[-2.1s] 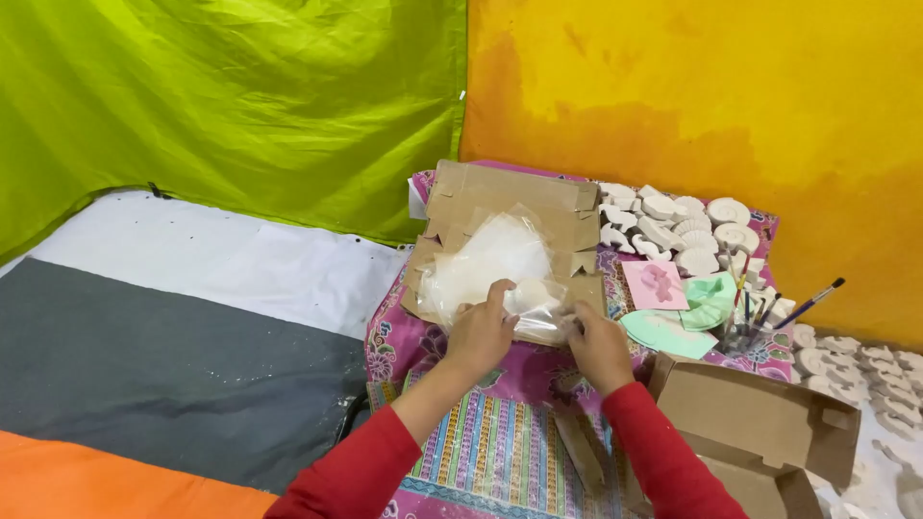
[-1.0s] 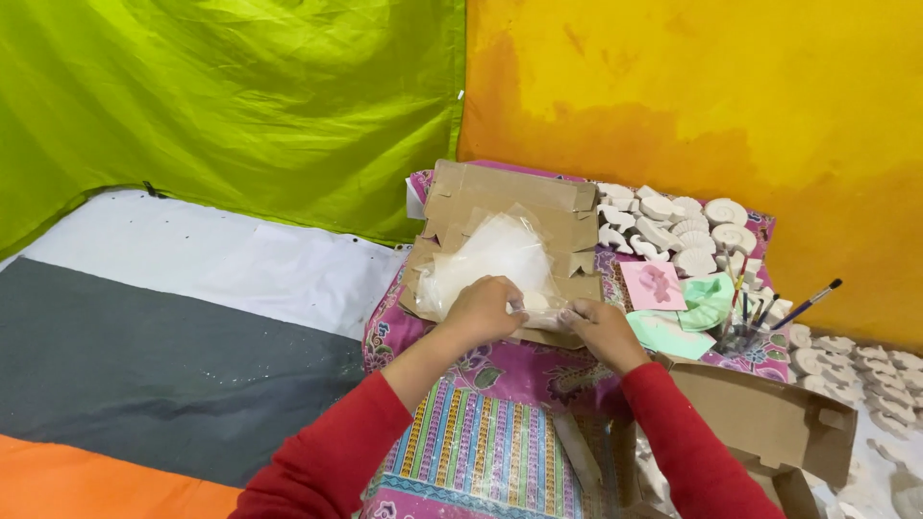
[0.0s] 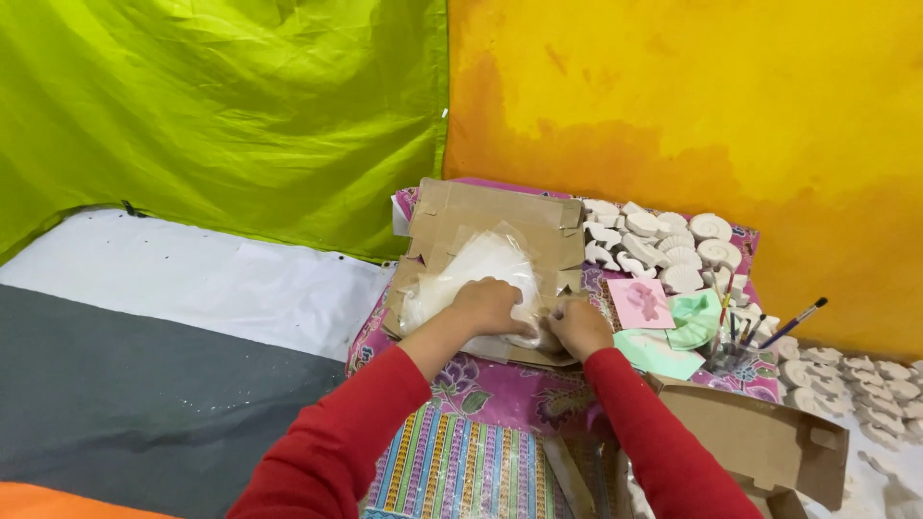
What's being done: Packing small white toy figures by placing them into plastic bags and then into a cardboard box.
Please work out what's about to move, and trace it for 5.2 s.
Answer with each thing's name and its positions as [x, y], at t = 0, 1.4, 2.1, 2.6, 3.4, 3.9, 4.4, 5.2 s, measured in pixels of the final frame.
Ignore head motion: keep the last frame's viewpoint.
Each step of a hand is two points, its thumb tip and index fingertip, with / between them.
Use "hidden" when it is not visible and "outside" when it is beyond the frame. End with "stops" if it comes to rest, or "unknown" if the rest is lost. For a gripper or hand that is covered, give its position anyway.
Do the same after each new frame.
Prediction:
white spiral figure in clear plastic bag: [531, 326] [556, 371] [575, 491] [737, 489] outside outside stops
left hand: [537, 336]/[519, 301] [552, 346]/[549, 358] [567, 468]/[582, 472] [546, 496]/[562, 482] [566, 504]/[587, 495] [565, 510]/[591, 507] outside/[618, 468] outside/[612, 485]
right hand: [543, 316]/[551, 335] [595, 325]/[572, 319] [577, 491]/[581, 472] [752, 493]/[752, 451] outside outside outside/[704, 496] [709, 517]/[697, 513]

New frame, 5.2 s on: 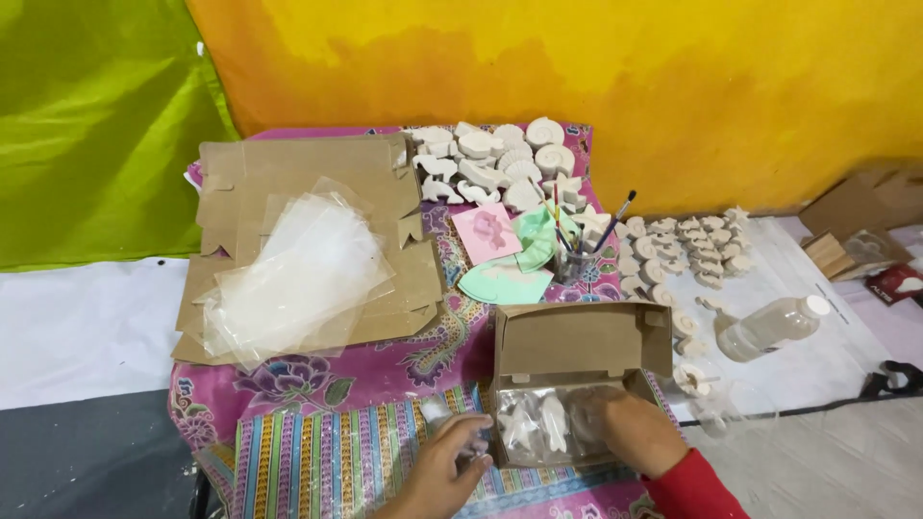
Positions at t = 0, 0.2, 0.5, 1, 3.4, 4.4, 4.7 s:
white scallop shell figure: [522, 196] [522, 196] [522, 196] [522, 196] [606, 326] [377, 436] [390, 413]
folded gray sandpaper strip: [443, 422] [443, 422] [443, 422] [443, 422] [428, 442] [409, 424] [412, 406]
left hand: [489, 464]/[492, 422] [485, 456]/[483, 445] [483, 449]/[476, 466] [481, 446]/[485, 446] [460, 448]/[468, 446] [345, 417]/[390, 416] [370, 390]/[374, 378]
right hand: [582, 412]/[574, 411] [578, 414]/[560, 393] [665, 282]/[650, 285] [600, 254]/[596, 195] [616, 338]/[603, 309] [411, 433]/[403, 404] [415, 428]/[404, 401]

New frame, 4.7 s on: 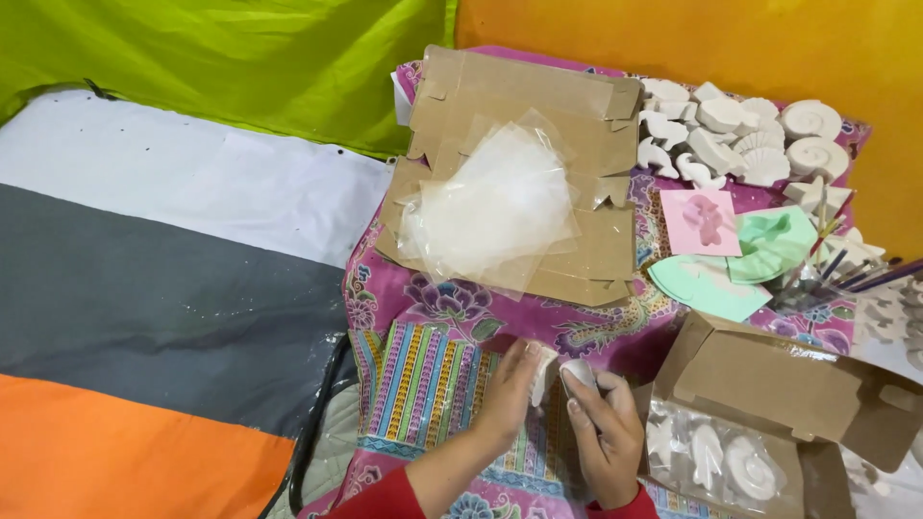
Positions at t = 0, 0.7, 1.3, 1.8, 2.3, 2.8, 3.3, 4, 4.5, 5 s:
white scallop shell figure: [541, 375] [547, 384] [548, 379] [546, 381] [546, 385] [547, 385] [549, 385] [536, 389] stops
folded gray sandpaper strip: [578, 381] [585, 384] [563, 401] [571, 393] [580, 380] [580, 382] [586, 382] [573, 392] stops
left hand: [535, 347]/[530, 334] [535, 363]/[558, 370] [532, 363]/[553, 373] [531, 361]/[553, 370] [535, 364]/[556, 372] [535, 364]/[560, 373] [540, 369]/[561, 366] [534, 378]/[546, 374] [531, 378]/[545, 375] [526, 379]/[531, 363]
right hand: [574, 403]/[572, 372] [577, 398]/[571, 369] [561, 418]/[553, 391] [567, 409]/[563, 381] [574, 398]/[572, 369] [571, 400]/[570, 371] [579, 402]/[581, 371] [564, 413]/[566, 380] stops

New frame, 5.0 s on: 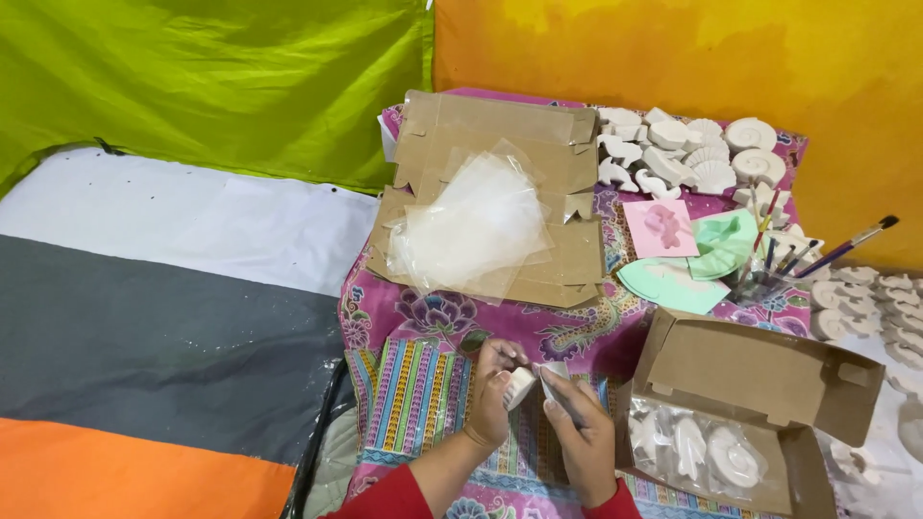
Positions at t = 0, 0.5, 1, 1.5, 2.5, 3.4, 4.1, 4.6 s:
white scallop shell figure: [518, 386] [514, 385] [513, 382] [535, 399] [545, 376] [539, 379] stops
folded gray sandpaper strip: [554, 386] [548, 384] [552, 382] [554, 381] [570, 376] [566, 374] [573, 371] [562, 373]
left hand: [511, 371]/[515, 357] [504, 369]/[510, 353] [504, 366]/[507, 349] [535, 405]/[531, 372] [543, 364]/[556, 359] [535, 374]/[557, 359] stops
right hand: [550, 401]/[547, 370] [541, 404]/[539, 371] [545, 401]/[545, 369] [544, 398]/[552, 364] [566, 400]/[562, 368] [561, 394]/[560, 364] [575, 392]/[566, 358] [560, 397]/[554, 367]

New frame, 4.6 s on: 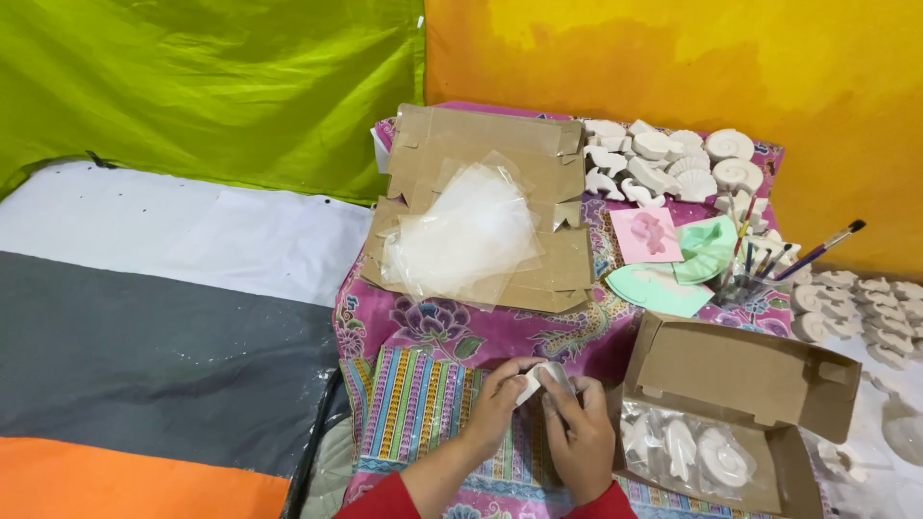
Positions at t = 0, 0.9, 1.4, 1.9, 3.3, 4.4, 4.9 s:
white scallop shell figure: [528, 383] [518, 382] [508, 382] [506, 374] [512, 371] [526, 373] [517, 371]
folded gray sandpaper strip: [552, 378] [554, 379] [545, 384] [525, 390] [533, 388] [555, 380] [555, 378]
left hand: [526, 381]/[547, 366] [525, 372]/[528, 369] [499, 358]/[514, 363] [491, 352]/[518, 345] [494, 353]/[530, 364] [508, 355]/[534, 361] [512, 364]/[512, 351]
right hand: [551, 402]/[544, 372] [547, 396]/[547, 366] [538, 403]/[539, 370] [521, 417]/[516, 383] [527, 410]/[527, 375] [545, 402]/[553, 366] [546, 400]/[544, 366]

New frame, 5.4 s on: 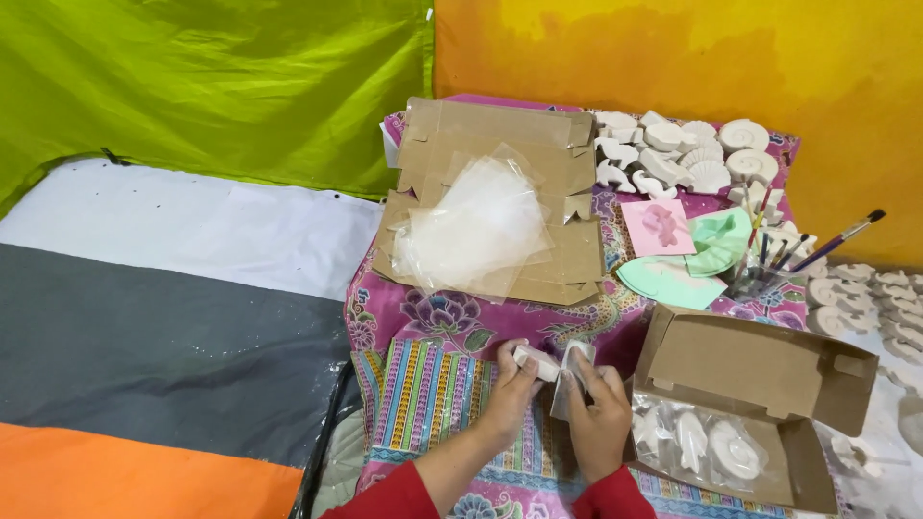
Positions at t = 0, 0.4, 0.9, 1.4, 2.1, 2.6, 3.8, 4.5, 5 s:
white scallop shell figure: [537, 363] [543, 368] [533, 361] [532, 363] [517, 370] [533, 379] [536, 382] [525, 378] [526, 378]
folded gray sandpaper strip: [573, 378] [585, 375] [565, 385] [564, 370] [537, 373] [558, 368] [565, 366] [556, 374] [555, 374]
left hand: [532, 359]/[528, 346] [543, 367]/[535, 347] [530, 359]/[529, 342] [513, 347]/[537, 341] [508, 347]/[529, 351] [535, 357]/[545, 356] [545, 371]/[542, 362] [532, 354]/[537, 353] [532, 353]/[539, 354]
right hand: [569, 378]/[579, 351] [582, 370]/[596, 348] [562, 386]/[570, 359] [567, 382]/[562, 355] [547, 395]/[528, 370] [566, 384]/[552, 356] [571, 383]/[560, 357] [559, 391]/[545, 371] [560, 392]/[548, 374]

